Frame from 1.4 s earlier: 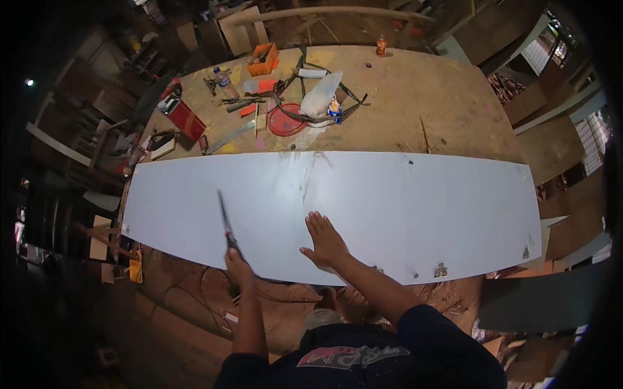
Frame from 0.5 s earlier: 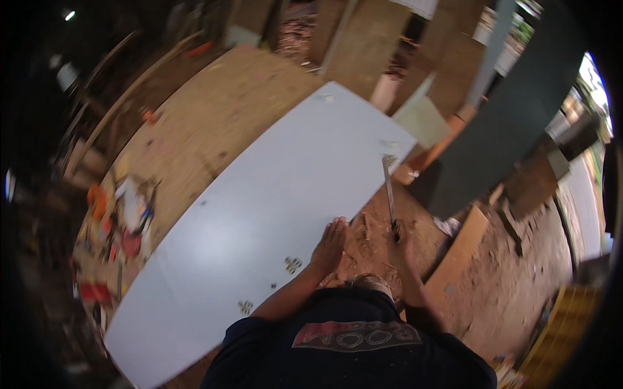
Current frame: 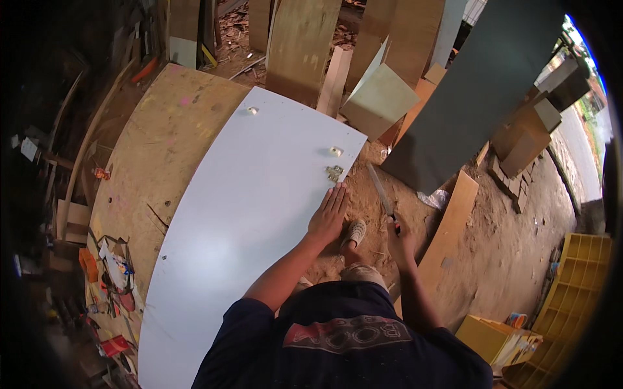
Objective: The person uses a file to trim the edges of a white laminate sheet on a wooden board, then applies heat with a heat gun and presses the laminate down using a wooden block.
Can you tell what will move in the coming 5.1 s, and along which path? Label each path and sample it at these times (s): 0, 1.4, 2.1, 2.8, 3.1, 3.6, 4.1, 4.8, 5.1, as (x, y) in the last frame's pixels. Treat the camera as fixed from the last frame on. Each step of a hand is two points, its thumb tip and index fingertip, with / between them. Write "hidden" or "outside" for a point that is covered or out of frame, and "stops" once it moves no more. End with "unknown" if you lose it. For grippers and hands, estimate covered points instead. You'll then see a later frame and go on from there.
long metal file with dark handle: (384, 196) (373, 145) (300, 127) (286, 148) stops
left hand: (339, 213)/(344, 190) (360, 160)/(333, 131) (374, 222)/(368, 207) (305, 347)/(299, 343) (297, 381)/(292, 378) outside outside outside outside
right hand: (390, 221)/(395, 213) (376, 152)/(377, 147) (328, 143)/(323, 131) (230, 248)/(225, 217) (194, 315)/(180, 289) (176, 351)/(160, 331) (170, 382)/(155, 367) outside/(154, 380) (160, 386)/(152, 377)

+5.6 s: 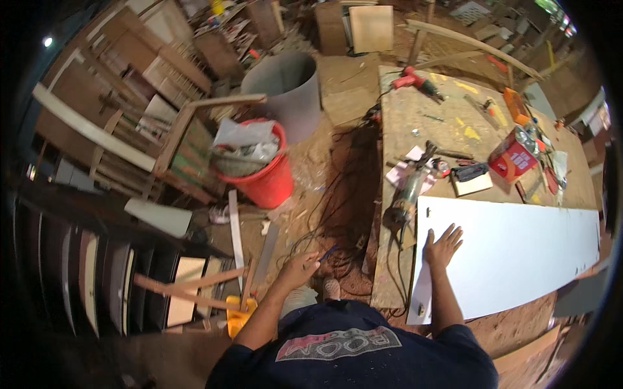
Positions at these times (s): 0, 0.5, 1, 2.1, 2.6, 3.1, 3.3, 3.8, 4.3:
red and black heat gun: (421, 84) (421, 84) (421, 91) (312, 124) (367, 204) (383, 337) outside hidden hidden
left hand: (319, 263)/(316, 253) (379, 124)/(378, 123) (398, 94)/(391, 87) (286, 163)/(286, 159) (322, 224)/(326, 223) (319, 336)/(316, 343) (315, 348)/(312, 338) (331, 318)/(328, 310) outside
right hand: (432, 233)/(456, 226) (435, 236)/(455, 237) (446, 244)/(460, 250) (432, 233)/(445, 226) (373, 258)/(378, 248) (354, 335)/(360, 330) outside unknown

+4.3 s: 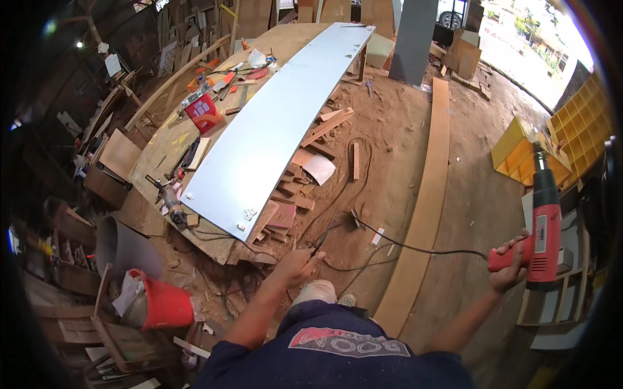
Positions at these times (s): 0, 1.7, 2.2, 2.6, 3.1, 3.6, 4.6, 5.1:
red and black heat gun: (543, 229) (348, 53) (350, 65) (338, 63) (335, 64) (313, 67) (303, 67) (312, 44)
wooden block with black cloth pad: (196, 153) (196, 153) (196, 153) (196, 153) (198, 156) (200, 138) (335, 52) (332, 60)
left hand: (319, 253)/(312, 265) (293, 151)/(279, 152) (292, 101)/(273, 100) (287, 111)/(279, 104) (201, 168)/(187, 163) (208, 151)/(186, 146) (314, 91)/(311, 98) (322, 71)/(318, 78)
right hand: (519, 243)/(525, 229) (350, 68)/(352, 67) (354, 76)/(356, 76) (339, 71)/(342, 69) (336, 72)/(339, 72) (322, 84)/(324, 78) (345, 58)/(341, 55) (341, 63)/(332, 65)

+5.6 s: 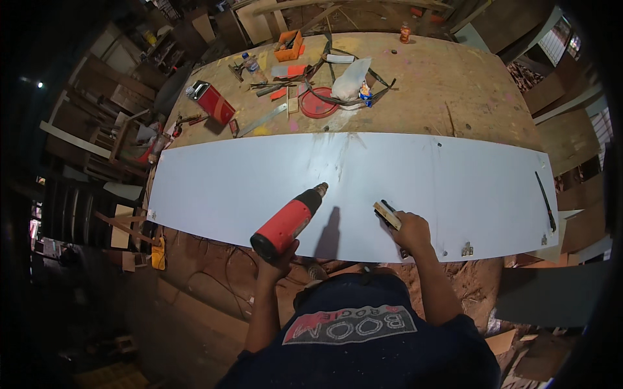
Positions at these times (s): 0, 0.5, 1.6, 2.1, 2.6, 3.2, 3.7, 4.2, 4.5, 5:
red and black heat gun: (288, 224) (293, 225) (312, 216) (313, 209) (295, 215) (288, 215) (274, 227) (295, 215) (267, 226) (257, 211)
wooden block with black cloth pad: (388, 216) (387, 218) (390, 169) (402, 176) (393, 196) (351, 167) (333, 216) (371, 141) (371, 153) (305, 254)
left hand: (293, 241)/(291, 246) (300, 241)/(296, 233) (319, 235)/(310, 224) (321, 228)/(312, 215) (302, 230)/(296, 220) (294, 236)/(288, 225) (300, 250)/(290, 236) (294, 237)/(285, 226) (276, 244)/(268, 238) (268, 230)/(263, 230)
right hand: (392, 226)/(397, 219) (398, 228)/(399, 215) (393, 168)/(399, 157) (396, 169)/(415, 167) (400, 204)/(404, 196) (351, 170)/(352, 159) (354, 217)/(348, 204) (363, 142)/(366, 135) (364, 158)/(366, 145) (321, 257)/(319, 249)

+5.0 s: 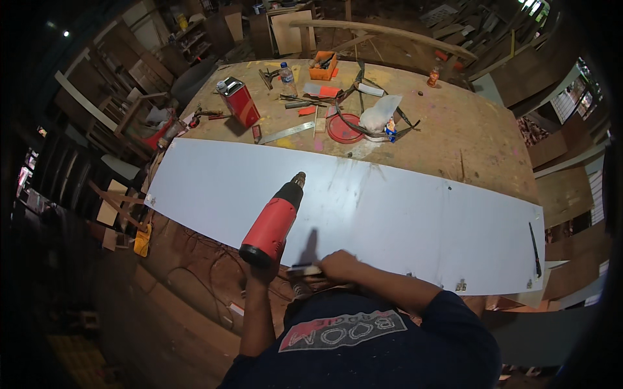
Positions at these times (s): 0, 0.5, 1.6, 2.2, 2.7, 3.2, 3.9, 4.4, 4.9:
red and black heat gun: (273, 223) (282, 237) (304, 224) (305, 242) (311, 246) (331, 230) (355, 177) (348, 193) (353, 202)
wooden block with black cloth pad: (313, 271) (358, 199) (404, 242) (398, 208) (402, 196) (406, 194) (403, 187) stops
left hand: (282, 243)/(275, 242) (288, 255)/(281, 251) (308, 242)/(301, 240) (317, 259)/(306, 253) (321, 261)/(313, 256) (327, 248)/(324, 245) (368, 193)/(354, 184) (364, 208)/(348, 200) (366, 214)/(353, 207)
right hand: (325, 277)/(323, 269) (357, 206)/(355, 195) (407, 253)/(411, 246) (407, 215)/(407, 206) (411, 205)/(413, 199) (409, 204)/(416, 198) (412, 189)/(415, 185) (409, 189)/(414, 185) (408, 187)/(416, 180)

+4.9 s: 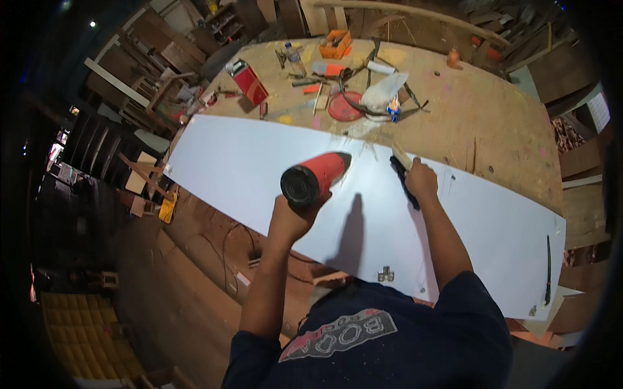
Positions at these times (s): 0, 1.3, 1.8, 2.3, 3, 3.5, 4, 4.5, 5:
red and black heat gun: (315, 178) (312, 181) (311, 182) (310, 182) (322, 178) (322, 173) (316, 179) (308, 199) (299, 217)
left hand: (327, 192)/(317, 183) (321, 199)/(311, 190) (322, 199)/(312, 189) (321, 202)/(312, 194) (332, 196)/(322, 188) (333, 191)/(324, 181) (326, 197)/(317, 187) (319, 219)/(310, 206) (307, 238)/(298, 224)

